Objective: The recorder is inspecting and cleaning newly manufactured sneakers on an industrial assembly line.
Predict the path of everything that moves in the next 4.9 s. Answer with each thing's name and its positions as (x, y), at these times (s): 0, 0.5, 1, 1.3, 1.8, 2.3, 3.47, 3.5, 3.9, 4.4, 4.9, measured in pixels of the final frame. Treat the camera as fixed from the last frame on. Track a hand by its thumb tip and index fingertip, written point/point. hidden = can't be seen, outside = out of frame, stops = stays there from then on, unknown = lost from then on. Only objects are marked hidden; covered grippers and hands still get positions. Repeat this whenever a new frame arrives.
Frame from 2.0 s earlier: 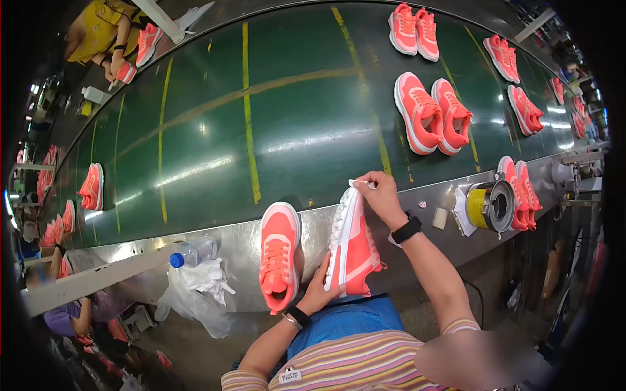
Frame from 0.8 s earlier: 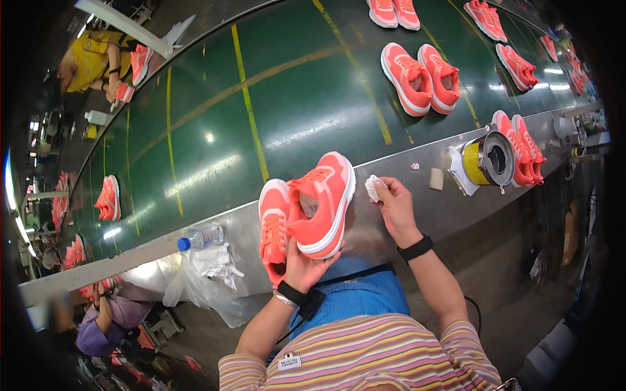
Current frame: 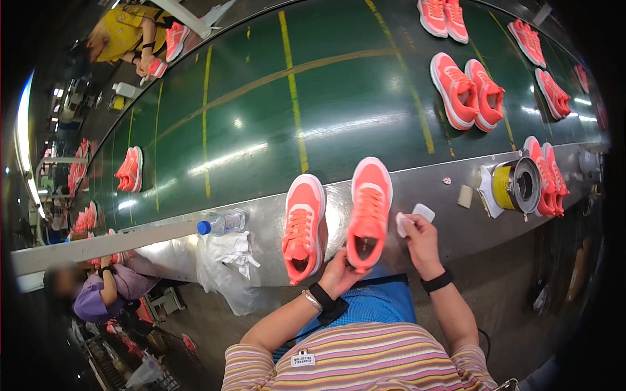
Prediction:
coral sneaker with white sole: (304, 227) (304, 225) (299, 236) (304, 232) (287, 217) (285, 219) (277, 220) stops
small white cleaning cloth: (402, 225) (380, 219) (323, 239) (310, 245) (324, 263) (341, 256) (317, 239) (316, 234) (315, 230) (320, 247) (317, 232)
left hand: (348, 244)/(361, 244) (302, 253)/(300, 238) (299, 256)/(307, 250) (302, 254)/(313, 250) (299, 237)/(304, 234) (300, 273)/(287, 258) (304, 246)/(302, 241) (303, 246)/(302, 240) (310, 243)/(307, 239) (301, 243)/(297, 252) (305, 239)/(300, 248)
right hand: (404, 220)/(401, 216) (390, 215)/(384, 208) (322, 243)/(320, 233) (313, 247)/(308, 241) (321, 265)/(318, 255) (339, 256)/(340, 249) (318, 237)/(316, 234) (317, 234)/(315, 231) (316, 233)/(314, 229) (315, 245)/(316, 241) (313, 231)/(316, 230)

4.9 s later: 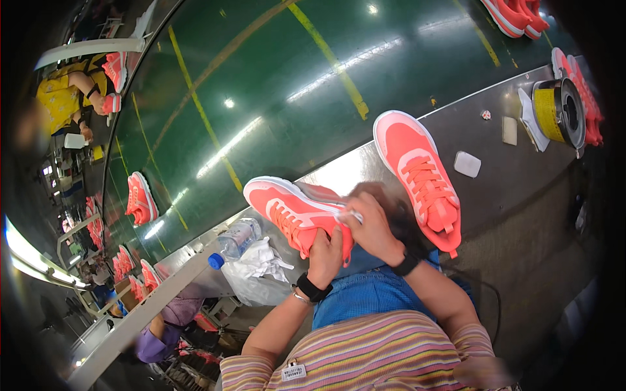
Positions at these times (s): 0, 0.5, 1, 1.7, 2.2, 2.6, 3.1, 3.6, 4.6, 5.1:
coral sneaker with white sole: (296, 215) (297, 215) (299, 214) (302, 211) stops
small white cleaning cloth: (349, 215) (349, 213) (355, 227) (362, 233) (370, 214) (368, 213) (366, 202) (363, 216) (369, 224) (373, 214)
left hand: (337, 225)/(334, 237) (337, 226)/(333, 238) (333, 222)/(331, 233) (351, 250)/(325, 218) (358, 219)/(339, 210) stops
right hand: (343, 215)/(347, 213) (346, 217)/(347, 215) (353, 227)/(353, 225) (352, 235)/(353, 225) (366, 220)/(367, 213) (364, 213)/(365, 208) (359, 198)/(360, 195) (365, 217)/(364, 211) (359, 224)/(362, 220) (363, 212)/(363, 207)

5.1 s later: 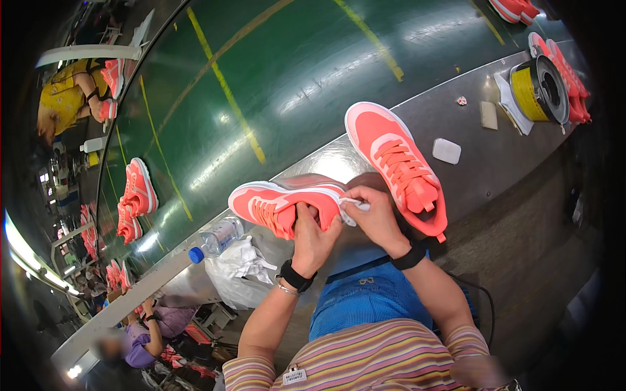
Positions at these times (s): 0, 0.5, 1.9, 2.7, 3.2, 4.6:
coral sneaker with white sole: (286, 207) (286, 207) (287, 207) (287, 216) (291, 219) (310, 187)
small white cleaning cloth: (353, 207) (351, 215) (349, 216) (340, 231) (327, 214) (475, 202)
left hand: (338, 217)/(317, 203) (338, 217)/(319, 205) (338, 217)/(318, 205) (341, 250)/(325, 233) (339, 247)/(328, 235) (342, 237)/(331, 223)
right hand: (342, 205)/(343, 201) (342, 209)/(342, 206) (340, 206)/(341, 203) (342, 231)/(338, 222) (327, 214)/(326, 212) (477, 204)/(476, 198)

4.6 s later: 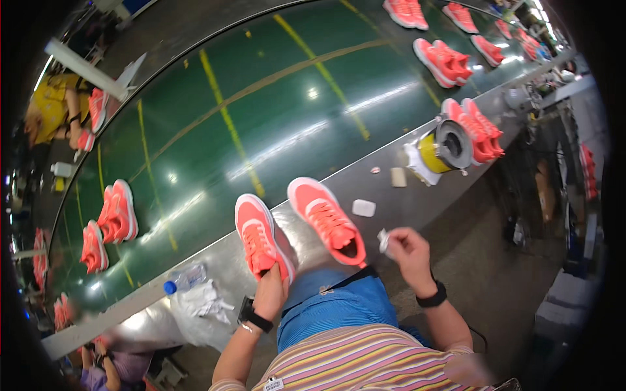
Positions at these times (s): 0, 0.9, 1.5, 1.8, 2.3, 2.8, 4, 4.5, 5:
coral sneaker with white sole: (328, 221) (330, 221) (327, 233) (325, 239) (301, 235) (314, 232) stops
coral sneaker with white sole: (262, 239) (284, 241) (275, 255) (267, 258) (276, 248) (279, 256) (283, 261) stops
small white cleaning cloth: (384, 240) (392, 192) (392, 192) (392, 192) (392, 192) (392, 192) (259, 260) (261, 259) (259, 246)
left hand: (288, 279)/(278, 268) (286, 268)/(279, 250) (274, 282)/(247, 259) (267, 284)/(238, 266) (294, 278)/(255, 263) (270, 270)/(257, 260) (289, 277)/(264, 263) stops
right hand: (387, 242)/(386, 238) (351, 240)/(346, 218) (354, 253)/(351, 221) (359, 254)/(354, 225) (330, 263)/(324, 233) (406, 202)/(407, 193) (265, 256)/(265, 253) (270, 256)/(267, 253) (266, 243)/(267, 241)

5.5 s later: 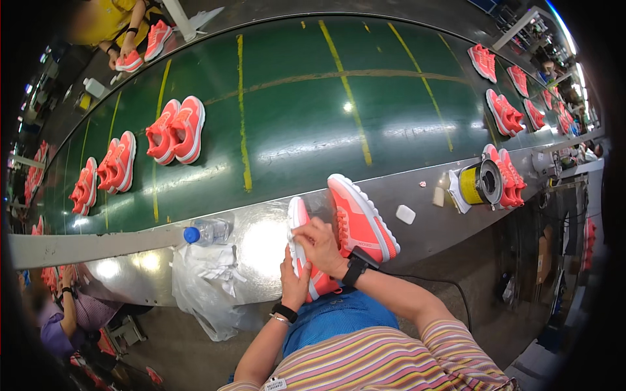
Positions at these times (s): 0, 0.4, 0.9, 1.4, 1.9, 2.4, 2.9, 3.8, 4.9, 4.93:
coral sneaker with white sole: (360, 220) (360, 220) (360, 220) (360, 220) (360, 220) (360, 220) (363, 220) (420, 179) (466, 157) (463, 157)
coral sneaker with white sole: (306, 248) (307, 248) (312, 249) (302, 237) (294, 228) (291, 227) (288, 230) (336, 184) (398, 117) (394, 118)
small white cleaning cloth: (292, 236) (296, 233) (349, 253) (337, 268) (348, 263) (442, 202) stops
left hand: (309, 265)/(285, 246) (307, 263)/(284, 245) (295, 259)/(286, 244) (286, 237)/(281, 226) (265, 226)/(281, 216) (263, 227)/(280, 217) (259, 229)/(282, 219) (312, 188)/(339, 181) (384, 111)/(391, 114) (383, 112)/(389, 116)
right hand: (298, 232)/(298, 229) (298, 232)/(299, 231) (346, 251)/(346, 248) (338, 264)/(341, 258) (357, 258)/(356, 253) (438, 203)/(444, 196) (368, 215)/(360, 206) (422, 180)/(391, 181) (456, 171)/(439, 170) (455, 172)/(437, 170)

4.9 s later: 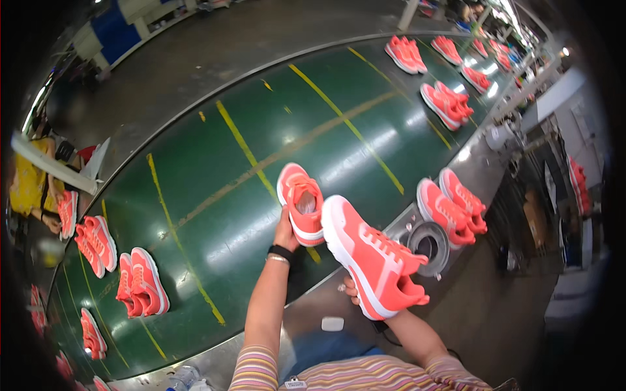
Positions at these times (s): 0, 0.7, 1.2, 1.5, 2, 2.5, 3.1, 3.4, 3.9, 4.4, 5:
coral sneaker with white sole: (371, 260) (268, 346) (302, 368) (299, 371) (291, 374) (286, 375) (283, 361) (281, 361) (273, 367) (377, 155) (355, 169)
small white cleaning cloth: (368, 294) (368, 294) (360, 298) (300, 316) (290, 332) (320, 313) (351, 304) stops
left hand: (287, 203)/(297, 198) (223, 315)/(239, 304) (294, 344)/(293, 321) (298, 348)/(296, 323) (290, 351)/(290, 330) (292, 355)/(292, 326) (293, 342)/(274, 293) (308, 347)/(261, 298) (287, 359)/(236, 300) (254, 332)/(240, 311) (254, 321)/(251, 307)
right hand: (374, 261)/(352, 269) (348, 313)/(350, 303) (361, 297)/(361, 290) (308, 321)/(301, 316) (303, 335)/(291, 333) (332, 315)/(325, 312) (359, 336)/(360, 337) (328, 353)/(328, 334) (311, 351)/(311, 337) (370, 175)/(374, 164) (336, 193)/(341, 192)

